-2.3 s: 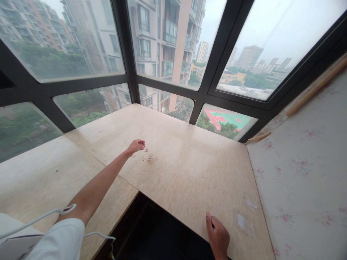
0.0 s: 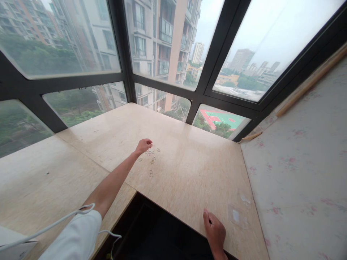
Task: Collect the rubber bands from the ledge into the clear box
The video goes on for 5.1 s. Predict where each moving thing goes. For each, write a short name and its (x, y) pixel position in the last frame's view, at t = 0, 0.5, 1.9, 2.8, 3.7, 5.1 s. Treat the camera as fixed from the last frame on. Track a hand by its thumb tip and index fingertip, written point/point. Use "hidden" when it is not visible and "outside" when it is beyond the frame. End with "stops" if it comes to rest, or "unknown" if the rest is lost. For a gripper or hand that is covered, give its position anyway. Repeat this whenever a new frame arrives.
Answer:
bunch of colored rubber bands: (150, 145) (145, 144) (131, 150) (151, 156) (159, 152) (162, 154)
left hand: (152, 146)/(152, 144) (147, 141)/(147, 141) (133, 149)/(133, 147) (153, 157)/(153, 154) (159, 153)/(160, 151) (160, 154)/(163, 151)

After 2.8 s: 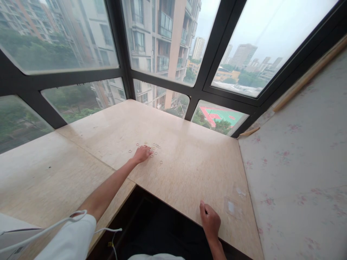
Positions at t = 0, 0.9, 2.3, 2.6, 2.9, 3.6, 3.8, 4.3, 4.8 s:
bunch of colored rubber bands: (150, 152) (158, 148) (160, 149) (144, 143) (145, 143) (148, 138) (149, 140) (150, 146) (150, 146)
left hand: (152, 153)/(151, 150) (157, 149)/(159, 147) (159, 149)/(162, 146) (144, 144)/(145, 142) (146, 143)/(147, 145) (149, 136)/(151, 134) (152, 137)/(152, 137) (188, 161)/(190, 163) (196, 187)/(199, 187)
right hand: (202, 203)/(204, 215) (202, 203)/(204, 215) (203, 204)/(204, 216) (202, 204)/(204, 215) (202, 204)/(204, 216) (202, 203)/(203, 215) (202, 203)/(203, 215) (203, 203)/(203, 215) (216, 209)/(213, 223)

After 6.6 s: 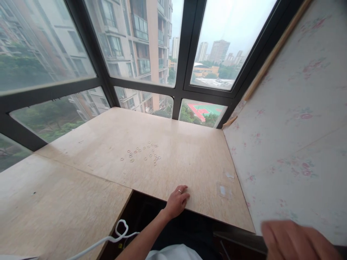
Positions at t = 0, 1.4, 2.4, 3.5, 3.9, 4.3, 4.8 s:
thin rubber band: (155, 164) (163, 170) (228, 188) hidden hidden hidden hidden
left hand: (185, 199)/(190, 198) (184, 201)/(189, 200) (186, 198)/(190, 197) (186, 196)/(190, 196) (158, 168)/(160, 167) (145, 159)/(145, 158) (147, 162)/(146, 162)

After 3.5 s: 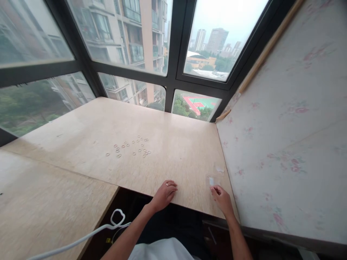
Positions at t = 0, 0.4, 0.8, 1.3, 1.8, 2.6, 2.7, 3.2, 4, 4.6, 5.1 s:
thin rubber band: (133, 153) (133, 153) (133, 153) (137, 158) (162, 163) (209, 173) hidden hidden hidden hidden hidden
thin rubber band: (144, 151) (144, 151) (144, 151) (144, 151) (144, 151) (144, 151) (144, 151) (144, 151) (146, 150) (153, 153) (193, 169)
left hand: (175, 192)/(179, 192) (146, 164)/(148, 163) (133, 155)/(133, 154) (135, 157)/(134, 158) (163, 162)/(162, 164) (209, 173)/(209, 173) (205, 173)/(205, 172) (177, 175)/(178, 175) (168, 181)/(170, 184) (168, 180)/(172, 180) (170, 180)/(173, 179)
right hand: (212, 187)/(212, 192) (201, 192)/(201, 195) (201, 191)/(201, 193) (201, 192)/(201, 193) (203, 192)/(201, 193) (205, 192)/(201, 193) (204, 192)/(201, 193) (201, 189)/(199, 191) (146, 150)/(146, 149) (152, 154)/(153, 154) (193, 168)/(196, 170)

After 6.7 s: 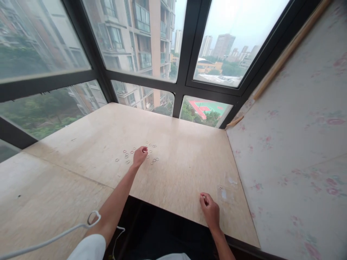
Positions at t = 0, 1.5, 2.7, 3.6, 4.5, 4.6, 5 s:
thin rubber band: (151, 151) (217, 187) hidden hidden hidden hidden hidden
thin rubber band: (151, 145) (151, 145) (151, 145) (150, 144) (150, 146) (152, 146) (174, 156)
left hand: (147, 151)/(148, 148) (217, 184)/(217, 183) (184, 182)/(185, 182) (162, 186)/(164, 186) (163, 185)/(164, 185) (163, 184)/(164, 185) (164, 183)/(165, 184)
right hand: (202, 196)/(200, 195) (201, 195)/(199, 195) (200, 193)/(198, 193) (151, 144)/(151, 144) (150, 146)/(151, 146) (151, 146)/(152, 147) (174, 155)/(175, 155)

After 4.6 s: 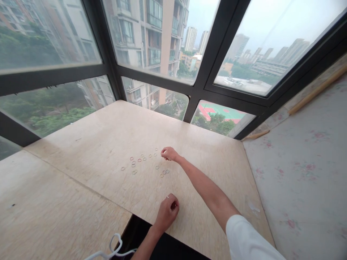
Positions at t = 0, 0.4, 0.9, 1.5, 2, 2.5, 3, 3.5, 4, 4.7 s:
thin rubber band: (162, 156) (191, 174) (249, 217) (256, 225) hidden hidden hidden hidden hidden hidden
dark rubber band: (123, 169) (123, 169) (123, 169) (123, 169) (123, 169) (123, 169) (123, 169) (123, 169) (124, 168) (160, 167)
left hand: (175, 206)/(176, 207) (177, 204)/(178, 206) (180, 204)/(180, 206) (182, 205)/(181, 207) (182, 206)/(181, 208) (179, 206)/(178, 208) (137, 183)/(135, 182) (121, 171)/(121, 167) (124, 171)/(125, 164) (162, 166)/(158, 163)
right hand: (162, 156)/(162, 156) (190, 173)/(191, 172) (246, 215)/(247, 217) (257, 224)/(253, 224) (248, 229)/(250, 244) (244, 232)/(244, 244) (239, 252)/outside (239, 253)/outside (239, 252)/outside (240, 251)/outside

